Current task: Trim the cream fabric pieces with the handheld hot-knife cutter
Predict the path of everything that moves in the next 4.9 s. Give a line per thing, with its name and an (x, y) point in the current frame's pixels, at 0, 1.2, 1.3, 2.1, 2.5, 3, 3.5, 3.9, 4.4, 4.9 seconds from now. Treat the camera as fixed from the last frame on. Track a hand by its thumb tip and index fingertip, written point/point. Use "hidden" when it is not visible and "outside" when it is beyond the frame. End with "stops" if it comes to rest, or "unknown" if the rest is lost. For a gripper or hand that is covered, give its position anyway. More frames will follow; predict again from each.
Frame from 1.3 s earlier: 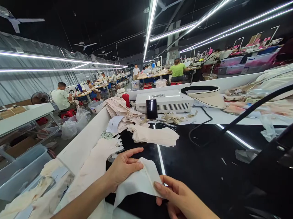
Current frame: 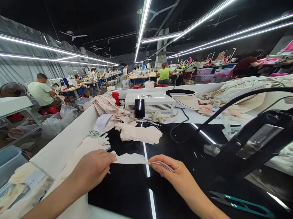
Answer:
cream fabric piece: (135, 160) (134, 192) (135, 191) (135, 195) stops
black handheld hot-knife cutter: (254, 146) (258, 140) (255, 140) (188, 132) (188, 132) (185, 133) (185, 132) (187, 131) (184, 132) (183, 132)
left hand: (104, 164)/(116, 163) (159, 188)/(164, 193) (162, 189)/(167, 193) (168, 196)/(168, 191) (167, 195)/(169, 191) (167, 196)/(167, 189) (163, 199)/(164, 189) (163, 198)/(164, 189) (164, 198)/(165, 188) (162, 195)/(165, 189)
right hand: (148, 160)/(148, 164) (233, 152)/(240, 136) (227, 146)/(232, 136) (176, 139)/(181, 133) (176, 139)/(180, 132) (173, 140)/(176, 133) (172, 140)/(176, 134) (175, 139)/(179, 131) (171, 140)/(176, 134) (169, 140)/(175, 135)

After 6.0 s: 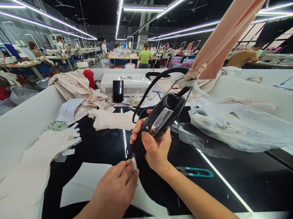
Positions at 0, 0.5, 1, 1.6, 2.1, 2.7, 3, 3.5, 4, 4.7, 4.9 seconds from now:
cream fabric piece: (108, 183) (107, 183) (93, 174) (94, 174) (94, 175) (94, 175) (93, 174) (93, 171) stops
black handheld hot-knife cutter: (158, 122) (159, 121) (190, 124) (206, 144) (203, 144) (209, 150) (204, 150) (209, 150) (208, 148) (179, 135) (180, 134)
left hand: (132, 176)/(137, 169) (132, 176)/(137, 169) (122, 161)/(125, 153) (142, 191)/(141, 180) (142, 191)/(142, 179) (141, 190)/(141, 178) (134, 181)/(139, 178) (126, 173)/(132, 176) stops
right hand: (142, 131)/(148, 120) (140, 130)/(147, 121) (164, 129)/(171, 119) (182, 155)/(182, 136) (179, 155)/(179, 137) (183, 165)/(183, 141) (178, 160)/(180, 139) (181, 162)/(183, 134) (180, 161)/(184, 132) (153, 144)/(161, 128) (156, 142)/(164, 126)

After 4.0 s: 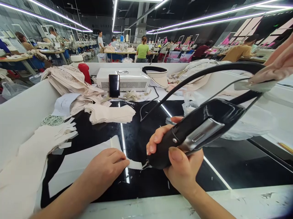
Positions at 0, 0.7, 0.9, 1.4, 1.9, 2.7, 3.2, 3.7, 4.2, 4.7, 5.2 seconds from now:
cream fabric piece: (90, 162) (89, 163) (90, 162) (90, 163) (90, 163) (91, 163) (113, 156) (104, 173) (102, 173) stops
black handheld hot-knife cutter: (195, 133) (169, 123) (170, 122) (180, 124) (174, 130) (186, 130) (172, 114) (155, 116) (150, 115) (153, 111) (148, 116)
left hand: (122, 163)/(129, 165) (121, 164)/(129, 166) (121, 163)/(129, 166) (122, 163)/(129, 165) (124, 163)/(129, 166) (123, 160)/(127, 160) (113, 158)/(116, 162) (120, 159)/(127, 150) (120, 163)/(124, 151) (117, 162)/(122, 153) (119, 163)/(122, 154)
right hand: (169, 146)/(175, 121) (145, 132)/(154, 117) (148, 130)/(157, 116) (157, 132)/(165, 116) (149, 141)/(157, 119) (159, 138)/(167, 119) (154, 115)/(164, 111) (138, 123)/(149, 116) (132, 124)/(143, 117) (134, 118)/(145, 112) (131, 124)/(142, 117)

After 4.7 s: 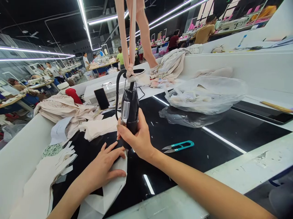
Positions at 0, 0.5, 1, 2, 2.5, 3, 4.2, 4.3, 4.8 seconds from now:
black handheld hot-knife cutter: (130, 114) (127, 120) (119, 123) (127, 119) (128, 123) (129, 128) (135, 128) (138, 129) (134, 121)
left hand: (122, 171)/(124, 161) (123, 173)/(124, 162) (122, 171)/(130, 150) (122, 172)/(120, 169) (121, 172)/(120, 168) (123, 172)/(123, 165) (110, 162)/(117, 159) (111, 161)/(117, 159) (109, 166)/(116, 162)
right hand: (115, 125)/(124, 117) (114, 131)/(123, 122) (105, 138)/(116, 127) (113, 131)/(123, 123) (112, 137)/(122, 126) (113, 139)/(121, 126) (117, 142)/(124, 128) (120, 144)/(127, 131) (117, 137)/(124, 121)

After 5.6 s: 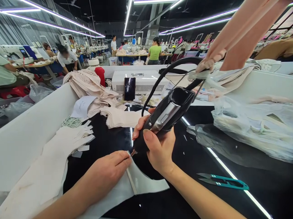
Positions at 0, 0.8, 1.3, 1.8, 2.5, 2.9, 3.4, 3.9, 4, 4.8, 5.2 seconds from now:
cream fabric piece: (123, 186) (121, 187) (119, 185) (118, 185) (118, 183) (113, 183) (112, 185) (111, 184) (112, 184) (115, 183) (119, 177)
black handheld hot-knife cutter: (165, 118) (182, 128) (208, 138) (190, 142) hidden hidden hidden hidden hidden (230, 147) hidden
left hand: (124, 164)/(132, 162) (122, 165)/(131, 164) (129, 174)/(135, 174) (122, 173)/(135, 174) (125, 174)/(134, 173) (144, 187)/(146, 186) (139, 189)/(146, 187) (137, 187)/(147, 187) (136, 187)/(146, 187) (133, 175)/(141, 175) (133, 150)/(134, 155)
right hand: (141, 127)/(149, 118) (151, 133)/(157, 123) (153, 139)/(162, 130) (145, 140)/(156, 133) (175, 149)/(181, 135) (196, 166)/(201, 148) (195, 164)/(193, 147) (169, 154)/(177, 142) (164, 153)/(174, 141) (165, 143)/(169, 131) (169, 166)/(165, 157)

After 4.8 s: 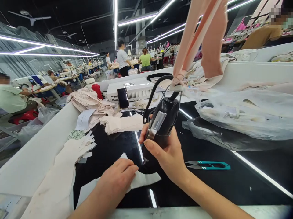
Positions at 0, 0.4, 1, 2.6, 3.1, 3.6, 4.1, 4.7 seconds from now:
cream fabric piece: (117, 181) (120, 177) (125, 119) (125, 123) stops
black handheld hot-knife cutter: (160, 128) (210, 116) stops
cream fabric piece: hidden hidden hidden (73, 169) (98, 169) (97, 162) (97, 175) (98, 174)
left hand: (133, 173)/(140, 172) (130, 151)/(132, 156) (115, 114)/(112, 112) (85, 143)/(85, 148) (100, 145)/(102, 151) (95, 142)/(98, 148) (107, 149)/(101, 158) (104, 149)/(93, 160)
right hand: (142, 136)/(148, 127) (155, 157)/(149, 150) (135, 114)/(135, 114) (92, 157)/(95, 161) (103, 144)/(106, 144) unknown

